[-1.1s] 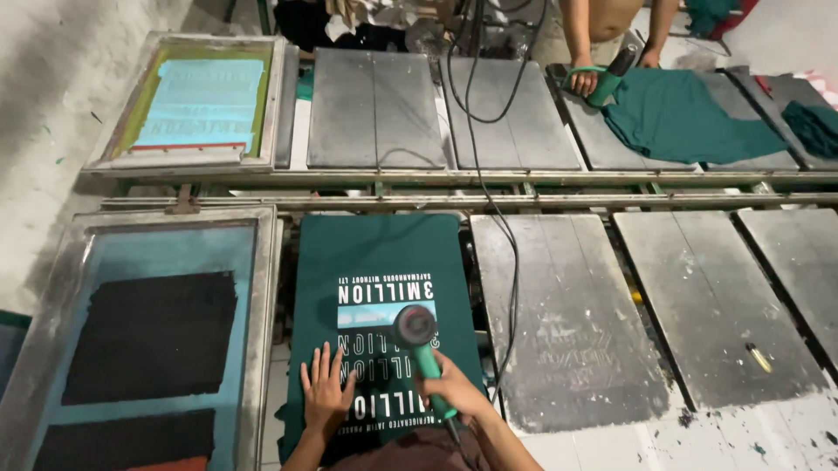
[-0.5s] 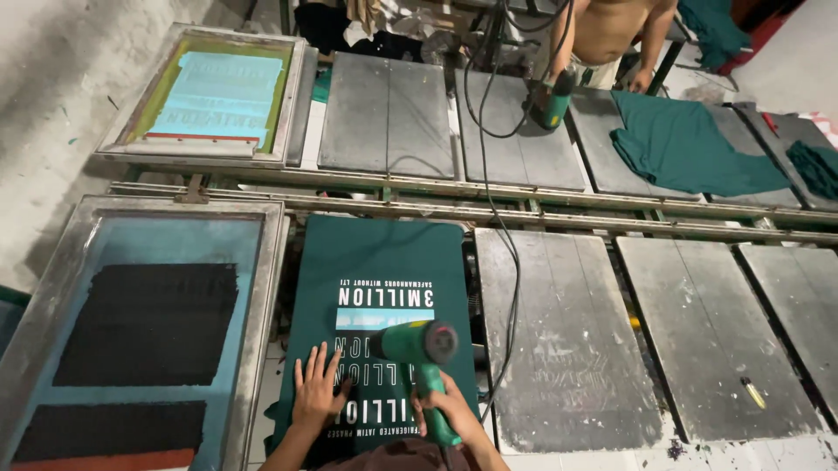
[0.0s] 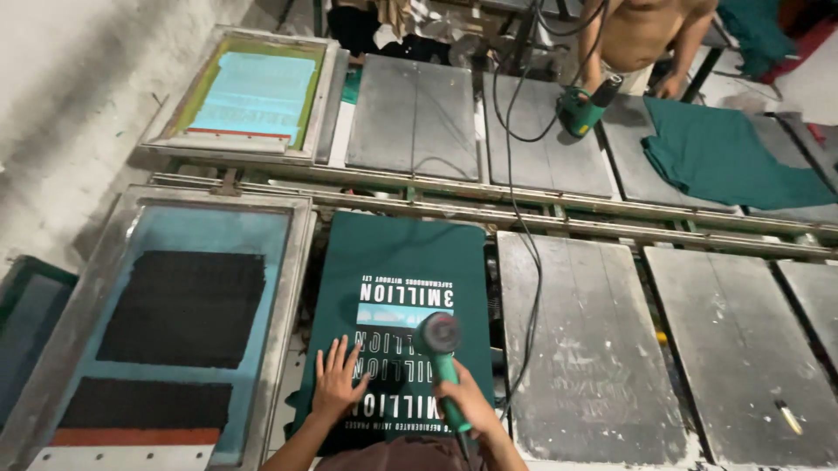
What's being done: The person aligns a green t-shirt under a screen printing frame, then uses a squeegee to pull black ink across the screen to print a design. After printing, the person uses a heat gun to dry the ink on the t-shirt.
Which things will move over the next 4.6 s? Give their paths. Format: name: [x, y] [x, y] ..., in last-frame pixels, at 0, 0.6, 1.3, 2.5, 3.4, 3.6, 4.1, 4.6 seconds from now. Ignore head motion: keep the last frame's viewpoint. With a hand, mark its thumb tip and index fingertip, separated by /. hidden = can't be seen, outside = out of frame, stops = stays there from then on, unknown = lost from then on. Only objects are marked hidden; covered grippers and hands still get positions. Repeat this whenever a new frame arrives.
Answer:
green heat gun: [439, 347] [420, 323] [422, 306] [431, 319] [485, 342] [480, 344] [432, 348] [473, 334]
left hand: [372, 372]/[360, 340] [397, 354]/[385, 315] [392, 358]/[384, 321] [384, 362]/[379, 329] [387, 357]/[382, 326] [387, 357]/[382, 327] [389, 360]/[382, 330] [385, 358]/[365, 326]
right hand: [435, 391]/[436, 375] [421, 370]/[415, 338] [417, 344]/[417, 329] [433, 367]/[427, 344] [476, 384]/[476, 370] [470, 387]/[472, 375] [428, 404]/[424, 377] [459, 380]/[460, 362]

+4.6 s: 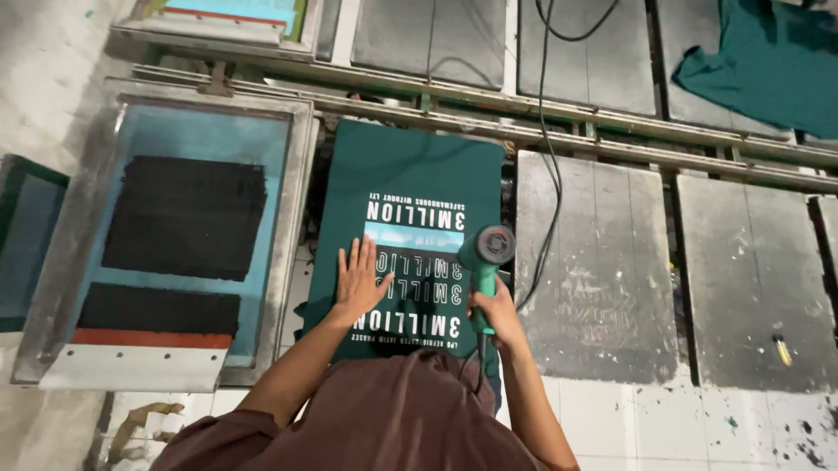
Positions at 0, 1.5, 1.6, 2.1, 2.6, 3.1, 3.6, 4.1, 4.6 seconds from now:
green heat gun: [487, 258] [488, 264] [488, 265] [481, 268] [524, 283] [539, 309] [598, 313] [706, 284] [622, 255]
left hand: [393, 276]/[373, 243] [394, 278]/[370, 243] [394, 279]/[370, 244] [387, 283]/[369, 249] [422, 310]/[412, 270] [443, 328]/[431, 277] [445, 331]/[429, 280] [462, 345]/[431, 296] [458, 351]/[413, 330]
right hand: [469, 303]/[471, 285] [476, 310]/[478, 289] [476, 311]/[475, 290] [472, 318]/[470, 289] [504, 326]/[510, 301] [517, 352]/[525, 330] [585, 343]/[583, 327] [697, 311]/[735, 299] [624, 282]/[640, 266]

